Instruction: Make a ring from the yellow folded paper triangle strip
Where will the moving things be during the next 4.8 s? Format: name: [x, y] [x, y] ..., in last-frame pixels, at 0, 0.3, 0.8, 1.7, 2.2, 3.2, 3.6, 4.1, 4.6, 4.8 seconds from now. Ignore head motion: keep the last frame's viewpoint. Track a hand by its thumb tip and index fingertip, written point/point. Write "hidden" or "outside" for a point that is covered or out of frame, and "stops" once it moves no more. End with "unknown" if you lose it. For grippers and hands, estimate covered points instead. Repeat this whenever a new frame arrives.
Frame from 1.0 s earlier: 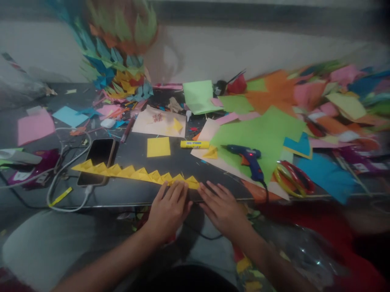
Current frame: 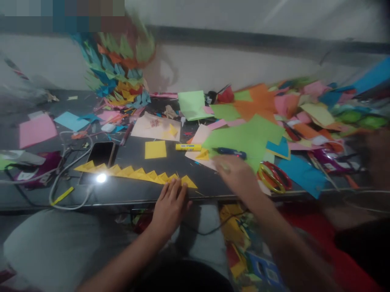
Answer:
blue hot glue gun: [235, 154] [235, 156] [239, 164] [221, 183] [223, 182] [251, 156] stops
small yellow folded paper triangle: [204, 155] [204, 155] [204, 155] [204, 155] [204, 155] [204, 155] [199, 158] [198, 167] [193, 169] [201, 171]
left hand: [189, 200]/[187, 184] [189, 198]/[187, 183] [183, 181]/[186, 181] [181, 186]/[184, 190] [181, 186]/[185, 189] [181, 186]/[185, 188] [181, 186]/[186, 187] stops
right hand: [216, 165]/[212, 162] [231, 160]/[240, 162] [233, 173]/[242, 168] [224, 189]/[224, 184] [227, 188]/[226, 183] [253, 159]/[260, 155] [202, 155]/[199, 158] [200, 168]/[196, 166] [198, 171]/[191, 171] [201, 173]/[198, 165]

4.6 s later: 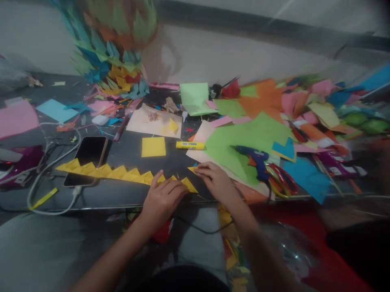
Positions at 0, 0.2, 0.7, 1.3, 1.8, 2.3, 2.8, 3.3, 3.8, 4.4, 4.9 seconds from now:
yellow folded paper triangle strip: [128, 174] [129, 174] [129, 175] [130, 175] [131, 175] [133, 174] [132, 175] [133, 175] [132, 178] [135, 179] [138, 184]
small yellow folded paper triangle: [194, 170] [202, 173] [209, 181] [201, 187] [198, 187] [197, 187] [196, 187] [196, 186] hidden hidden hidden
left hand: [184, 190]/[187, 190] [184, 191]/[186, 191] [184, 191]/[186, 191] [187, 190]/[186, 190] [187, 187]/[187, 186] [185, 188]/[187, 186] [184, 202]/[192, 190] [178, 201]/[178, 181] [178, 207]/[174, 184] [175, 208]/[174, 184] [130, 182]/[136, 173]
right hand: [200, 173]/[192, 172] [203, 175]/[200, 166] [211, 184]/[209, 176] [205, 184]/[200, 182] [202, 186]/[197, 180] [198, 186]/[194, 181] [200, 194]/[193, 188] [192, 206]/[189, 191] [190, 205]/[194, 184] [181, 206]/[185, 187] [196, 207]/[194, 187]

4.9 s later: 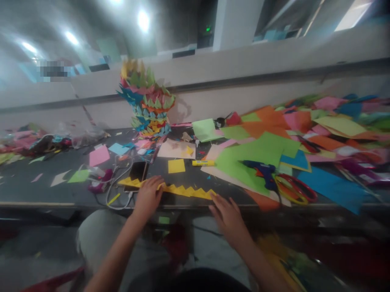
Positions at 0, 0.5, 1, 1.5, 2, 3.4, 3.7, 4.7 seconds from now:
yellow folded paper triangle strip: [168, 189] [164, 199] [164, 198] [186, 193] stops
blue hot glue gun: [264, 170] [264, 170] [265, 166] [240, 164] [218, 184] [213, 187] [214, 186] [227, 191]
left hand: [162, 187]/[166, 182] [157, 195]/[158, 192] [155, 199]/[156, 199] [176, 192]/[180, 190] [180, 194]/[183, 192] [183, 195]/[188, 193] stops
right hand: [210, 207]/[208, 194] [264, 177]/[273, 184] [263, 176]/[271, 182] [239, 175]/[244, 169] [217, 190]/[222, 181] [216, 189]/[216, 184] [216, 189]/[217, 183] [227, 194]/[230, 190]

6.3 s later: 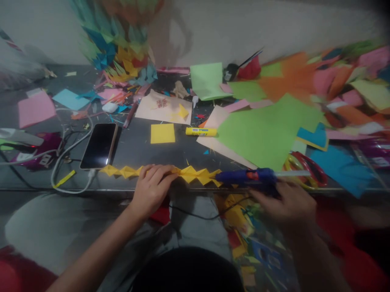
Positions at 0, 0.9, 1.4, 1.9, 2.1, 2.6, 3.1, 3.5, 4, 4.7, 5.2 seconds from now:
yellow folded paper triangle strip: [175, 173] [177, 174] [177, 173] [177, 173] [178, 173] [179, 173] [178, 173] [176, 168] [175, 165] [169, 165] [179, 167]
blue hot glue gun: [255, 178] [280, 182] [275, 182] [309, 181] [306, 186] [295, 189] [313, 178] [275, 139] [273, 142] stops
yellow glue stick: [201, 131] [201, 131] [201, 131] [201, 131] [201, 131] [201, 131] [201, 131] [201, 131] [194, 129] [173, 161] [190, 159]
left hand: [170, 178]/[176, 176] [170, 177]/[176, 175] [170, 177]/[176, 175] [169, 177]/[177, 175] [169, 177]/[176, 175] [169, 177]/[176, 175] [169, 177]/[176, 175] [169, 173]/[177, 170] [168, 174]/[172, 171] [158, 179]/[163, 177] [176, 176]/[178, 163]
right hand: [249, 184]/[258, 183] [265, 186]/[283, 188] [264, 185]/[278, 191] [268, 183]/[304, 176] [284, 187]/[310, 186] [284, 194]/[301, 193] [290, 184]/[309, 185] [285, 147]/[292, 143] [198, 131]/[191, 126] [185, 169]/[169, 164] [204, 175]/[194, 169]

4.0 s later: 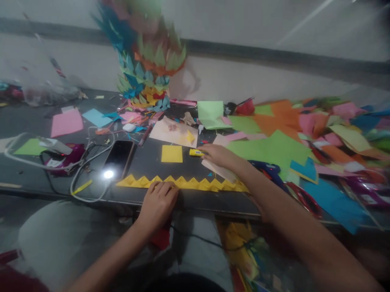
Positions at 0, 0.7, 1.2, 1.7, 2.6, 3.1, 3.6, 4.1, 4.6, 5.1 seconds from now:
yellow glue stick: [199, 152] [180, 180] [195, 179] [185, 171] [189, 178] [202, 181] [215, 184] [229, 185] [228, 184] [224, 183]
left hand: [175, 191]/[179, 189] [166, 195]/[171, 193] [183, 194]/[185, 181] [180, 181]/[182, 174] [191, 193]/[180, 193] [196, 200]/[199, 194] [224, 213]/[223, 195] [244, 219]/[245, 205] [230, 211]/[234, 201] [224, 202]/[227, 195]
right hand: [202, 155]/[196, 150] [190, 188]/[176, 182] [207, 195]/[198, 189] [218, 196]/[207, 189] [161, 161]/[155, 156] [184, 180]/[177, 163] [214, 185]/[202, 171] [238, 188]/[223, 178] [238, 182]/[225, 170] [232, 194]/[225, 188]

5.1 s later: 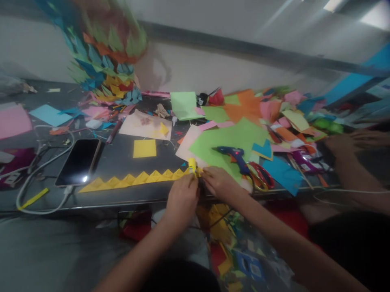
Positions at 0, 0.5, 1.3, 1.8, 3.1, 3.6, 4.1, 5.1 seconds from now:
yellow folded paper triangle strip: [153, 177] [154, 177] [154, 177] [152, 178] [145, 177] stops
yellow glue stick: [193, 170] [201, 170] [217, 168] [204, 168] [175, 168] [186, 166] [177, 168] [170, 166]
left hand: [196, 187]/[199, 180] [212, 192]/[214, 181] [234, 179]/[234, 167] [214, 189]/[214, 175] [183, 190]/[180, 176] [178, 176]/[185, 169] [167, 176]/[168, 168] [161, 183]/[163, 169]
right hand: [203, 179]/[198, 174] [218, 174]/[211, 171] [231, 163]/[223, 158] [215, 153]/[205, 150] [193, 172]/[174, 169] unknown

